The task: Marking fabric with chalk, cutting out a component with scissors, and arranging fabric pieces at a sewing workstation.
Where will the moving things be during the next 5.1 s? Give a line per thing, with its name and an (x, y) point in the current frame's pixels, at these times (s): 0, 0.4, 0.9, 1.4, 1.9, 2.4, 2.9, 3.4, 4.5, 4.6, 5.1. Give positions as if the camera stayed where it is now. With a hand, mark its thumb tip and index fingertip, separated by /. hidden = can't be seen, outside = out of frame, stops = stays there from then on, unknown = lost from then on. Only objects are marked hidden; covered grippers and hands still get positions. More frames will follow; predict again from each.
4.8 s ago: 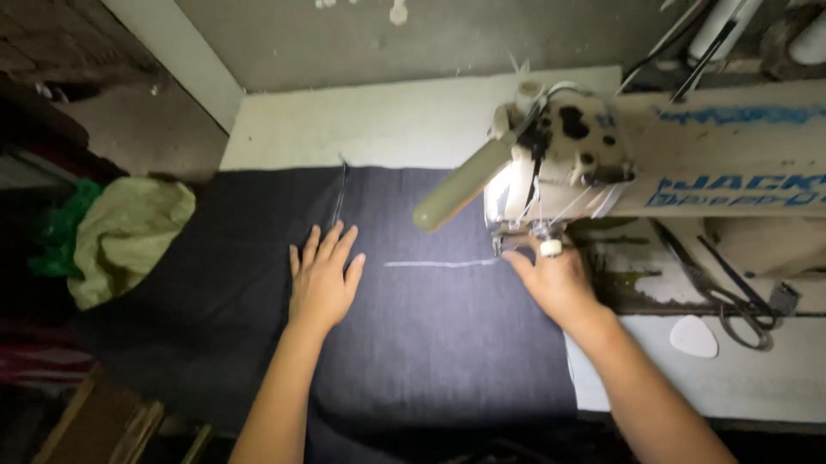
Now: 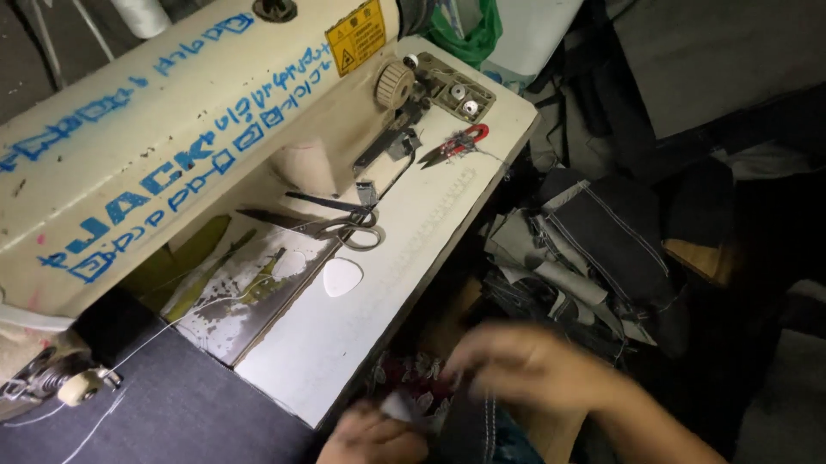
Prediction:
denim piece with white stitching: (467, 423) (272, 378) (244, 372) (275, 444) (288, 396) (262, 407) (280, 423) (253, 453) (265, 412) (267, 413) (259, 431)
left hand: (403, 425)/(417, 425) (238, 356)/(190, 346) (322, 395)/(332, 374) (209, 444)/(219, 391) (194, 358)/(148, 359) (237, 393)/(209, 368) (215, 462)/(179, 456) (201, 454)/(199, 443) outside/(198, 394) outside/(206, 399) outside
right hand: (478, 380)/(460, 368) (582, 278)/(592, 278) (611, 260)/(604, 250) (452, 399)/(434, 417) (366, 463)/(350, 450) (296, 382)/(302, 368) (286, 349)/(274, 333) (287, 379)/(267, 391) (355, 284)/(337, 271) (322, 334)/(305, 300) (301, 354)/(286, 331)

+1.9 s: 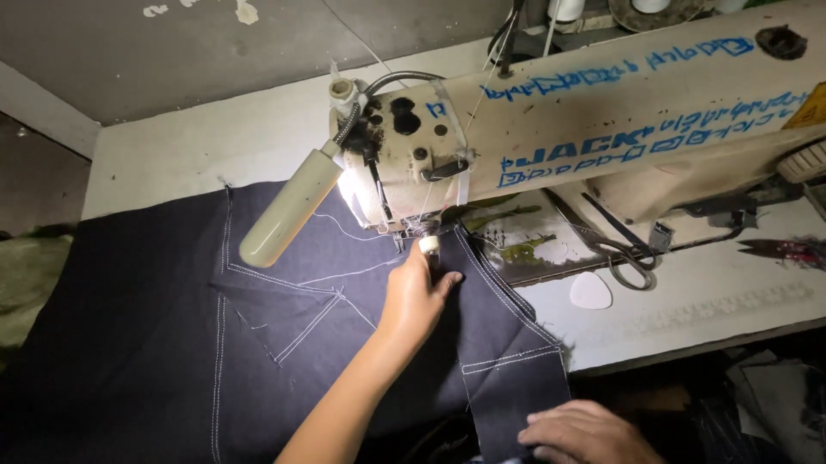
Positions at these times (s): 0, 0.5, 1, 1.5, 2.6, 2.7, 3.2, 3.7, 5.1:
denim piece with white stitching: (506, 354) (498, 349) (493, 368) (469, 376) (482, 357) stops
denim piece with white stitching: (310, 329) (310, 329) (310, 329) (310, 329) (310, 329) (310, 329) (310, 329) (309, 339) (458, 373)
left hand: (457, 274)/(433, 254) (500, 327)/(496, 296) (434, 354)/(420, 331) (437, 343)/(441, 335) (418, 347)/(448, 301) (418, 348)/(447, 308) (353, 367)/(348, 359) (297, 311)/(287, 307) (410, 348)/(399, 338)
right hand: (539, 459)/(526, 436) (518, 349)/(533, 344) (527, 320)/(525, 301) (513, 342)/(496, 338) (618, 314)/(606, 291) (559, 331)/(563, 294) (526, 331)/(525, 304) (526, 329)/(524, 303) (539, 349)/(542, 320)

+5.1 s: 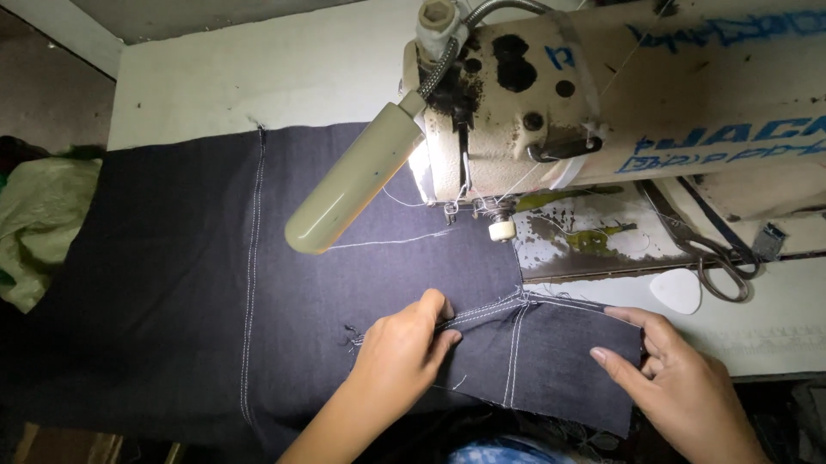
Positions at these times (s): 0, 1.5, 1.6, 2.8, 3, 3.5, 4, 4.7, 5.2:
large metal scissors: (693, 246) (695, 252) (711, 265) (789, 337) (824, 322) outside (817, 351) outside outside
denim piece with white stitching: (497, 361) (524, 352) (524, 353) (517, 350) stops
left hand: (452, 335)/(440, 322) (556, 385)/(592, 377) (575, 403)/(598, 390) (574, 419)/(621, 394) (573, 416)/(620, 393) (574, 411)/(625, 396) (581, 412)/(625, 393) (594, 408)/(635, 397) (587, 413)/(633, 400)
right hand: (601, 356)/(606, 321) (732, 297)/(737, 265) (741, 315)/(752, 285) (813, 377)/outside outside (805, 326)/outside (823, 398)/outside outside outside

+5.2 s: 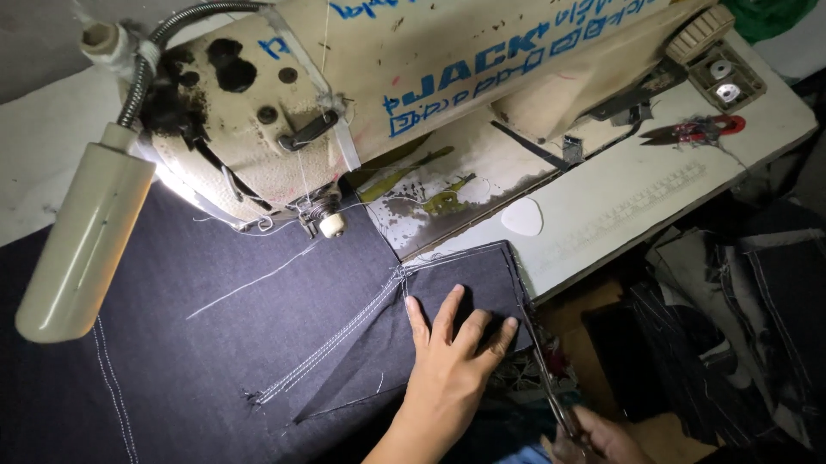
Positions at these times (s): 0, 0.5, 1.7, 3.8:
large metal scissors: (552, 393) (549, 381) (535, 333) hidden
denim piece with white stitching: (410, 325) (410, 325) (412, 326) (381, 435)
denim piece with white stitching: (416, 325) (416, 325) (417, 327) (383, 433)
left hand: (486, 351)/(514, 323) (487, 354)/(513, 322) (497, 356)/(513, 337) (352, 456)/(383, 400)
right hand: (553, 439)/(553, 432) (553, 429)/(557, 430) (539, 368)/(542, 387) unknown

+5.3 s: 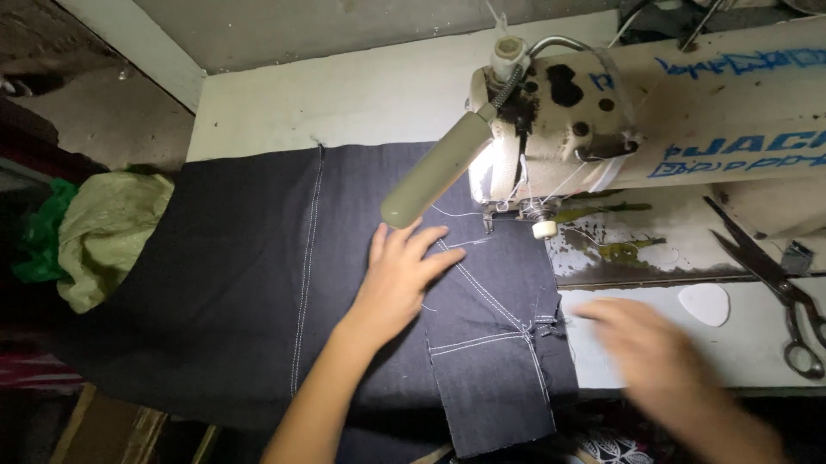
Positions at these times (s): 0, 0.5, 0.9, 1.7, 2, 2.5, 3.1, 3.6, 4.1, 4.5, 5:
denim piece with white stitching: (484, 348) (455, 334) (726, 423) hidden hidden hidden hidden hidden hidden hidden hidden
denim piece with white stitching: (484, 348) (455, 334) (726, 423) hidden hidden hidden hidden hidden hidden hidden hidden
black smartphone: hidden hidden hidden outside outside (709, 463) outside stops
left hand: (419, 278)/(460, 256) (391, 249)/(403, 234) (386, 241)/(378, 207) (398, 251)/(392, 210) (399, 249)/(395, 209) (387, 251)/(386, 216) (394, 245)/(380, 238) (388, 246)/(382, 227) (388, 244)/(381, 229) (383, 245)/(381, 227) (380, 245)/(387, 225)
right hand: (610, 332)/(585, 314) (478, 335)/(467, 319) (824, 439)/(789, 392) outside outside outside/(744, 455) outside/(757, 463) (706, 455)/(779, 457) outside/(804, 461) outside outside/(807, 463)

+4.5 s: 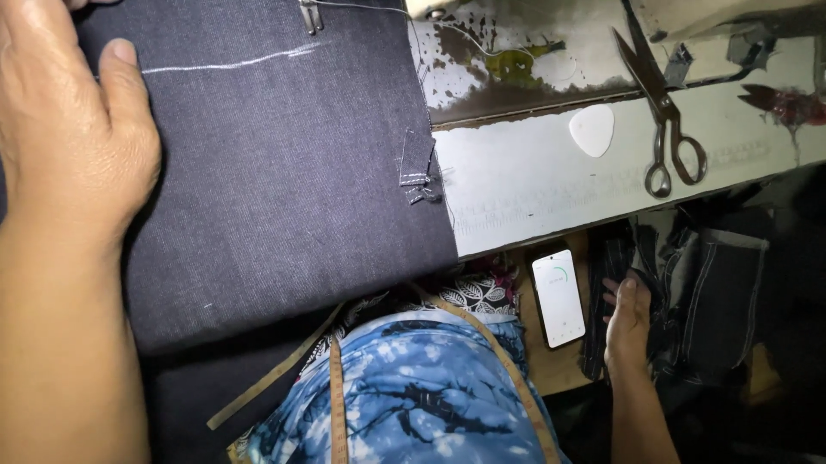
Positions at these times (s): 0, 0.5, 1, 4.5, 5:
dark denim pocket piece: (725, 300) (725, 300) hidden (782, 268) (779, 305)
left hand: (116, 54)/(87, 0) (102, 52)/outside (54, 31)/outside unknown
right hand: (633, 283)/(628, 277) (638, 286)/(631, 276) (627, 181)/(612, 174) (754, 255)/(742, 243) outside

